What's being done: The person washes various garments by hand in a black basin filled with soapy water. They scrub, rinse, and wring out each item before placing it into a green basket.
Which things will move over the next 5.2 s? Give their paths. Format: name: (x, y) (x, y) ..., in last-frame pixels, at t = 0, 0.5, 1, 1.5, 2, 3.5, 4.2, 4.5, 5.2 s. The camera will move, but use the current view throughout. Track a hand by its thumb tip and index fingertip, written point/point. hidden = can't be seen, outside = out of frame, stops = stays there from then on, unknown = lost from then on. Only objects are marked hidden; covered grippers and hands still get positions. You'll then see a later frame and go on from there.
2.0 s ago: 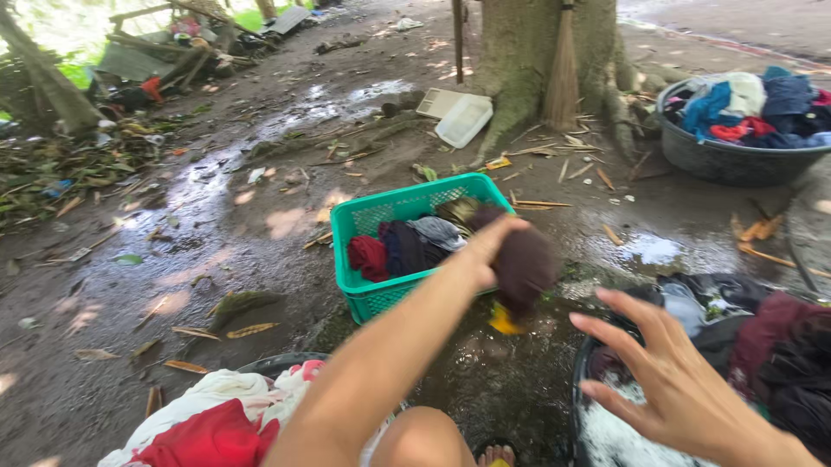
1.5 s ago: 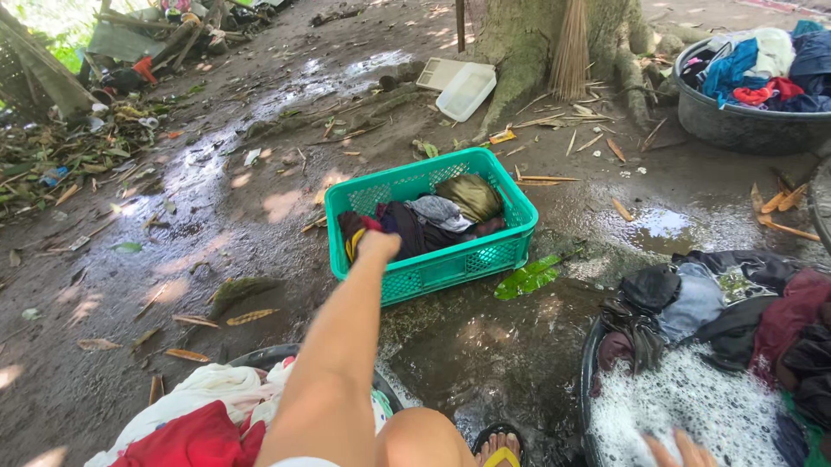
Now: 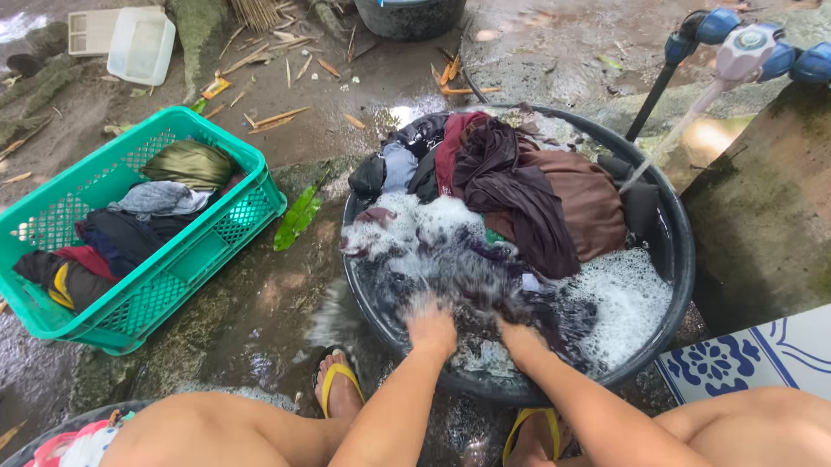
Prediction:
dark olive-brown garment: (470, 288) (487, 244) (469, 243) (426, 177) (447, 195) (78, 279) stops
light grey-blue garment: hidden hidden hidden hidden hidden hidden (439, 269) (480, 291) (472, 278)
left hand: (449, 326)/(450, 304) (490, 332)/(475, 241) (487, 238)/(459, 161) (377, 163)/(431, 166) (392, 162)/(438, 172) (252, 187)/(256, 198) (429, 243)/(473, 262) (448, 250)/(432, 254) (475, 326)/(443, 314)
right hand: (508, 344)/(493, 317) (515, 158)/(507, 166) (527, 245)/(509, 271) (478, 109)/(438, 97) (503, 134)/(479, 141) (466, 316)/(470, 304) (407, 249)/(430, 256) (551, 265)/(557, 275) (552, 236)/(538, 239)

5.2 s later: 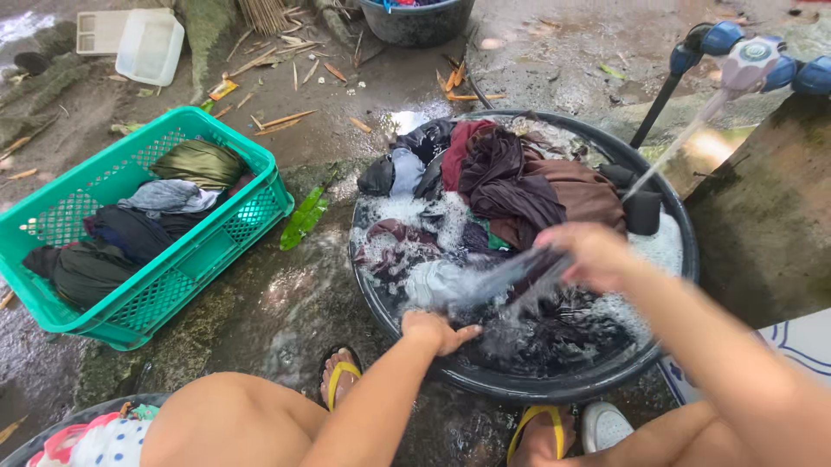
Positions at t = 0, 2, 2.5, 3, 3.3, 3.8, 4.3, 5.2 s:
light grey-blue garment: (474, 283) (463, 231) (420, 187) (436, 173) (432, 205) (392, 292) (109, 183) (94, 236)
maroon garment: (393, 243) (393, 243) (393, 243) (393, 243) (393, 243) (393, 243) (393, 243) (461, 318)
left hand: (476, 331)/(443, 318) (461, 207)/(441, 172) (357, 155)/(392, 128) (371, 121)/(411, 111) (411, 165)/(454, 177) (435, 223)/(425, 239) (77, 203)/(116, 209) (440, 258)/(442, 265)
right hand: (554, 242)/(540, 245) (523, 191)/(527, 194) (484, 171)/(443, 172) (506, 147)/(454, 149) (452, 173)/(457, 178) (380, 329)/(372, 304) (404, 231)/(405, 230) (473, 306)/(472, 297)

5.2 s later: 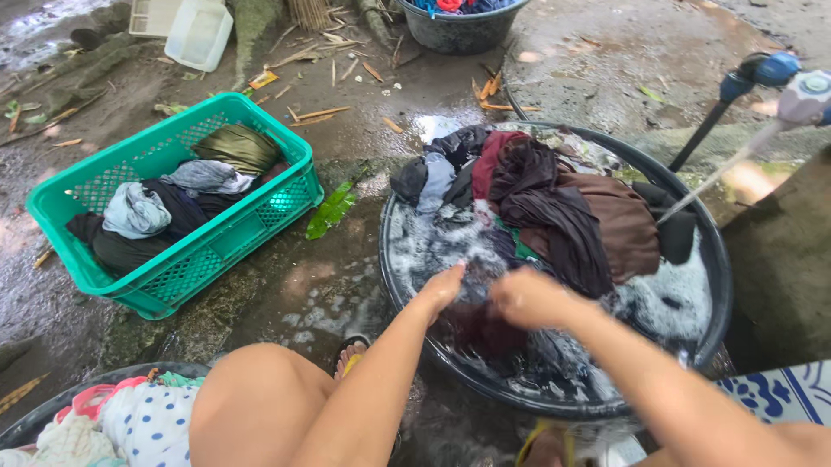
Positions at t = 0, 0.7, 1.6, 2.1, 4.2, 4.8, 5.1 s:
maroon garment: (483, 322) (487, 291) (499, 253) (482, 264) (512, 303) (484, 229) (485, 204)
left hand: (462, 262)/(462, 270) (474, 256)/(453, 263) (488, 199)/(481, 185) (433, 201)/(416, 202) (482, 299)/(470, 204) (479, 202)/(492, 180) (437, 149)/(471, 138)
right hand: (494, 312)/(493, 303) (530, 245)/(538, 257) (571, 256)/(558, 265) (527, 228)/(540, 217) (518, 255)/(514, 257) (550, 196)/(534, 212) (507, 206)/(475, 210)

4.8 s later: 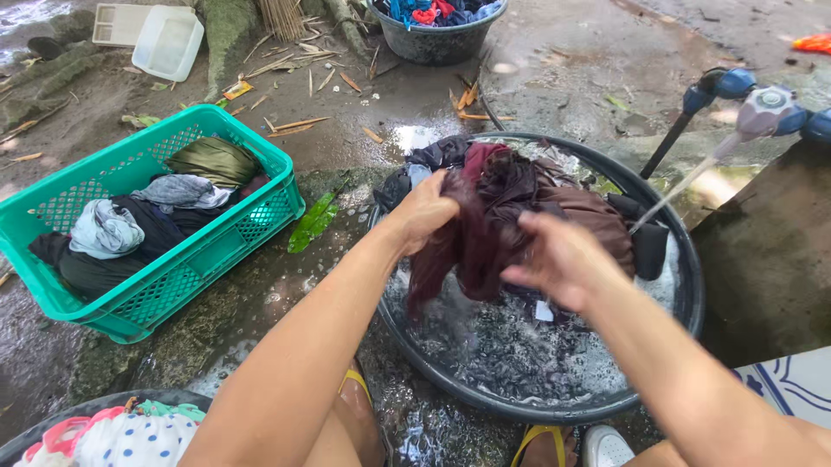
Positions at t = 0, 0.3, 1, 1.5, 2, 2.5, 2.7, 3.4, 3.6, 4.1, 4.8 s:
maroon garment: (465, 240) (464, 215) (468, 191) (454, 316) (432, 305) (135, 153) (153, 197) stops
dark purple garment: (517, 192) (517, 192) (517, 192) (517, 192) (517, 192) (517, 192) (517, 192) (509, 237) (491, 274) (705, 292) (507, 322)
left hand: (459, 213)/(470, 191) (416, 162)/(449, 151) (415, 139)/(440, 144) (508, 267)/(502, 279) (449, 249)/(447, 268) (126, 165)/(161, 204) (275, 186)/(278, 204) (480, 326)/(482, 302) (461, 358)/(459, 349) (510, 82)/(501, 109) (457, 322)/(457, 292)
right hand: (528, 207)/(513, 223) (486, 216)/(455, 221) (518, 157)/(479, 159) (424, 356)/(420, 336) (408, 373)/(408, 349) (435, 275)/(436, 254) (458, 287)/(463, 265) (497, 372)/(492, 349) (501, 393)/(492, 375) (535, 290)/(532, 265) (516, 327)/(513, 313)

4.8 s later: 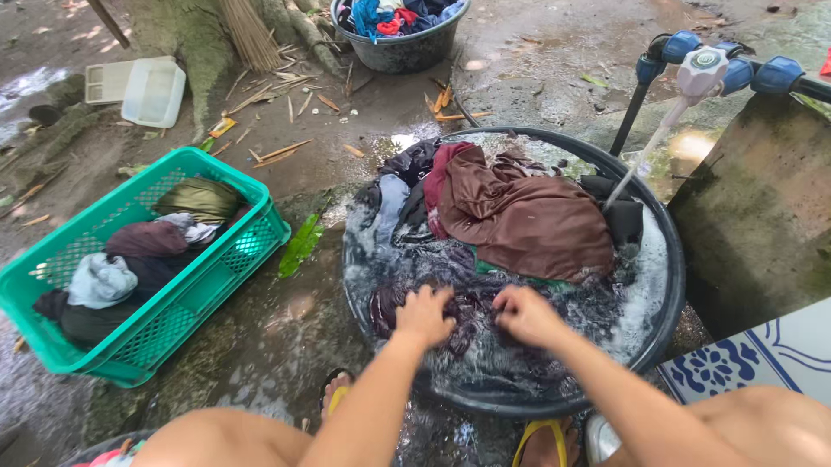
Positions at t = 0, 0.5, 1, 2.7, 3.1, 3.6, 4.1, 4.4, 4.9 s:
dark purple garment: (448, 318) (485, 330) (448, 197) (443, 261) (462, 284) (442, 289) (428, 228) (433, 221) (437, 245)
left hand: (445, 321)/(444, 291) (447, 337)/(446, 326) (401, 49)/(398, 35) (439, 227)/(433, 198) (429, 317)/(435, 302) (430, 273)/(443, 243) (399, 227)/(428, 234) (382, 181)/(417, 183) (434, 205)/(463, 221)
right hand: (505, 319)/(502, 305) (518, 322)/(514, 321) (534, 177)/(548, 93) (479, 216)/(485, 210) (462, 337)/(468, 311) (503, 277)/(491, 291) (470, 186)/(450, 193) (502, 200)/(455, 204) (459, 216)/(471, 224)

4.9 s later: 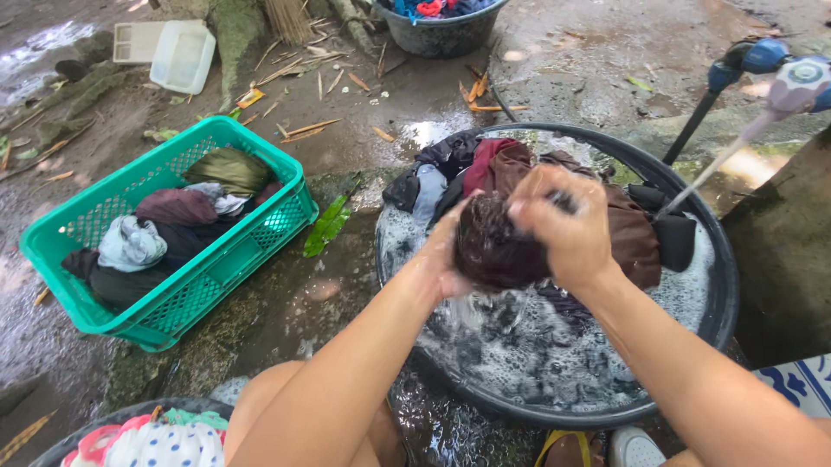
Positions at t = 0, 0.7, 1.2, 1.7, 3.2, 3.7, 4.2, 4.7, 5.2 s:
dark purple garment: (500, 240) (458, 337) (337, 180) (181, 242) stops
brown satin garment: (621, 231) (621, 231) (621, 231) (621, 231) (534, 242) (564, 303) (586, 187) (504, 295) (489, 316)
left hand: (485, 196)/(513, 216) (496, 279)/(485, 294) (289, 178)/(308, 191) (147, 236)/(156, 252) (466, 349)/(463, 331) (505, 257)/(491, 248) (519, 35)/(481, 28) (483, 302)/(478, 280) (507, 311)/(500, 315)
right hand: (522, 210)/(533, 221) (452, 355)/(457, 340) (400, 185)/(408, 183) (463, 274)/(464, 256) (507, 351)/(492, 329) (527, 300)/(517, 295) (537, 260)/(533, 244) (509, 294)/(522, 262) (526, 350)/(511, 316)

